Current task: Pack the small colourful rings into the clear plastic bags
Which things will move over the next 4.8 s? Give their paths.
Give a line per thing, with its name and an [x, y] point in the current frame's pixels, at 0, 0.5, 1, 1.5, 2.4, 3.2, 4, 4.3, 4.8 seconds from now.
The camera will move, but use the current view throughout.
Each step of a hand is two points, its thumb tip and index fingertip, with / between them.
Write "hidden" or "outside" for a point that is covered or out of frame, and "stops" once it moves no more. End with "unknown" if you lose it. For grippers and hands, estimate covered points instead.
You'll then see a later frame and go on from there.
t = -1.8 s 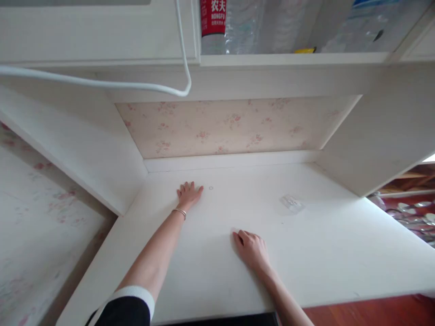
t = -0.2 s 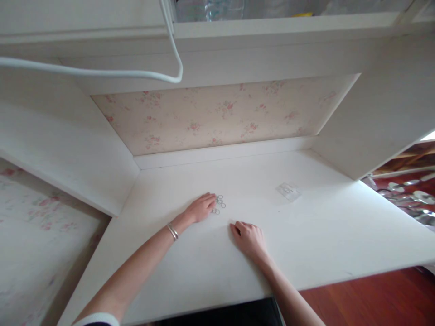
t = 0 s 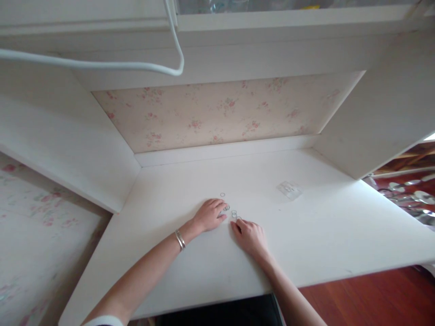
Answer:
cluster of small colourful rings: [228, 210] [217, 206] [215, 204] [217, 206] [218, 201] stops
small pink ring: hidden hidden hidden hidden [213, 215] [214, 213] [208, 228] stops
left hand: [227, 216]/[230, 206] [211, 199]/[216, 198] [213, 215]/[217, 215] [204, 214]/[209, 212] [197, 220]/[201, 218] [195, 221]/[200, 220] [195, 221]/[199, 220] [203, 216]/[207, 211] [207, 210]/[211, 210]
right hand: [234, 223]/[237, 230] [235, 217]/[232, 213] [220, 205]/[218, 208] [233, 201]/[229, 198] [218, 225]/[212, 218] [214, 215]/[213, 218] [213, 229]/[211, 231] [227, 231]/[224, 232] [228, 232]/[224, 234]

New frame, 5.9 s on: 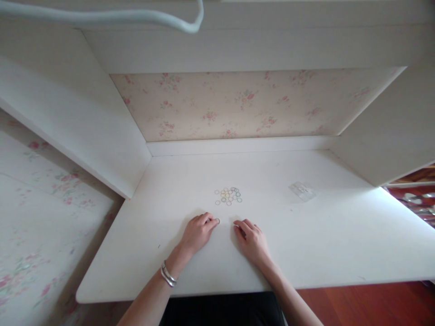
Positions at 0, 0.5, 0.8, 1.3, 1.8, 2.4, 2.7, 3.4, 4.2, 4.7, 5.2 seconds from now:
small pink ring: [217, 203] [216, 202] [223, 209] [215, 221] [215, 220] hidden hidden hidden hidden hidden hidden
small pink ring: [217, 192] [217, 192] [217, 192] [217, 192] [217, 192] [216, 193] [217, 198] [219, 220] [216, 221] hidden hidden
small pink ring: hidden hidden hidden hidden hidden [229, 203] [229, 203] [229, 203] [228, 206] [218, 220] [216, 220]
left hand: [215, 224]/[220, 223] [207, 215]/[210, 216] [207, 215]/[210, 217] [206, 216]/[210, 217] [207, 216]/[210, 217] [217, 196]/[218, 194] [216, 199]/[217, 201] [218, 222]/[221, 225] [207, 212]/[209, 214] stops
right hand: [238, 227]/[234, 226] [221, 209]/[217, 203] [225, 210]/[224, 215] [220, 222]/[216, 223] [227, 222]/[223, 221] [246, 226]/[241, 225] [246, 226]/[241, 225] [245, 225]/[241, 225] [230, 208]/[228, 211] [225, 217]/[222, 220] [225, 217]/[222, 220]

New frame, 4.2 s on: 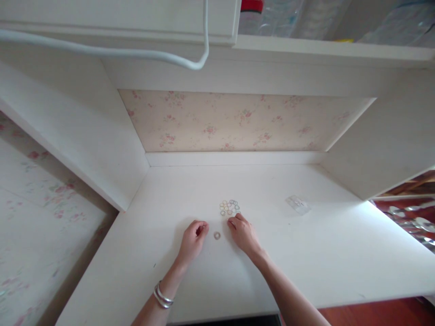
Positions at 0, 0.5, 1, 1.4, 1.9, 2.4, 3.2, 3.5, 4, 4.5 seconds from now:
small pink ring: [228, 220] [219, 234] [217, 235] hidden hidden hidden hidden hidden hidden hidden
small pink ring: hidden hidden hidden hidden [231, 210] [220, 229] [219, 236] [219, 236] [218, 235] [216, 234]
left hand: [208, 226]/[209, 228] [207, 226]/[209, 226] [208, 226]/[210, 227] [225, 223]/[227, 221] [232, 215]/[233, 218] [218, 227]/[221, 228] [218, 238]/[221, 236] [218, 239]/[219, 238] [219, 239]/[221, 236] [207, 221]/[209, 223]
right hand: [231, 222]/[228, 225] [226, 231]/[223, 235] [226, 231]/[222, 235] [255, 228]/[251, 230] [257, 229]/[252, 231] [255, 230]/[250, 230] [254, 229]/[250, 231] [254, 230]/[250, 231] [252, 230]/[248, 232] [228, 219]/[225, 217]

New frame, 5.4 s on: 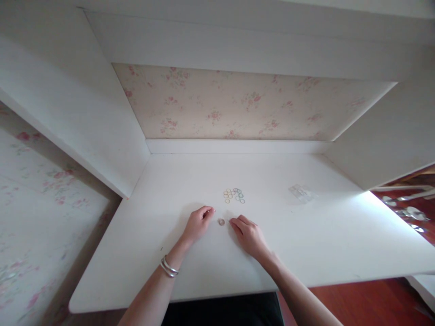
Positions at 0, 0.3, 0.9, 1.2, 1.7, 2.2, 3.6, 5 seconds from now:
small blue ring: [243, 200] [243, 200] [242, 201] [243, 202] [242, 215] [230, 221] [228, 222] hidden
left hand: [214, 210]/[215, 214] [214, 210]/[215, 214] [214, 210]/[215, 214] [214, 210]/[215, 215] [215, 211]/[216, 215] [215, 211]/[216, 215] [215, 212]/[216, 216] [245, 197]/[244, 199]
right hand: [234, 223]/[229, 223] [233, 225]/[228, 227] [247, 203]/[243, 202] [247, 204]/[243, 206] [248, 219]/[241, 217] [235, 226]/[229, 225] [239, 223]/[234, 224] [269, 220]/[262, 220]

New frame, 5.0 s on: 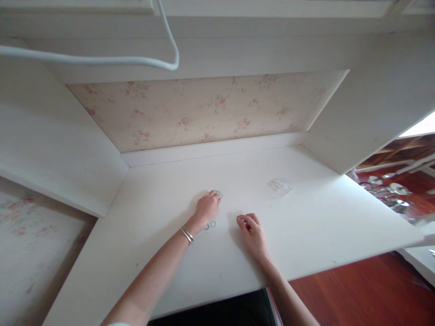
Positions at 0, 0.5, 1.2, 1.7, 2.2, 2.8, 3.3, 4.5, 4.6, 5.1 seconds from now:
small blue ring: hidden [220, 196] [220, 196] [220, 196] [216, 203] [202, 227] [202, 227] hidden hidden hidden
left hand: [220, 199]/[220, 201] [214, 219]/[215, 222] [215, 228]/[213, 233] [213, 228]/[213, 233] [182, 222]/[185, 223] [181, 224]/[185, 225] [194, 217]/[198, 218] [207, 210]/[209, 210] [205, 219]/[207, 218] [206, 228]/[207, 231]
right hand: [240, 219]/[236, 220] [239, 220]/[236, 220] [239, 220]/[236, 221] [225, 205]/[221, 200] [219, 205]/[216, 208] [206, 229]/[203, 232] [229, 220]/[227, 221] stops

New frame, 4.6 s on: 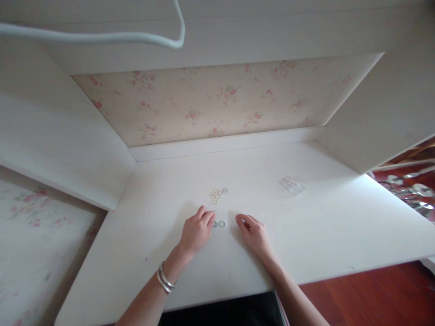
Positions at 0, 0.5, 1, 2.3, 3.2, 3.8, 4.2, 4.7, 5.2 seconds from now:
small green ring: hidden hidden hidden [223, 192] [225, 201] [222, 218] [220, 225] stops
left hand: [214, 217]/[216, 216] [215, 227]/[216, 230] [217, 228]/[217, 230] [187, 226]/[194, 223] [189, 226]/[194, 225] stops
right hand: [239, 219]/[235, 219] [239, 219]/[235, 219] [239, 221]/[235, 220] [229, 203]/[226, 197] [228, 203]/[225, 204] [226, 218]/[222, 220] [224, 226]/[220, 228] [228, 203]/[225, 199] [229, 199]/[227, 202]

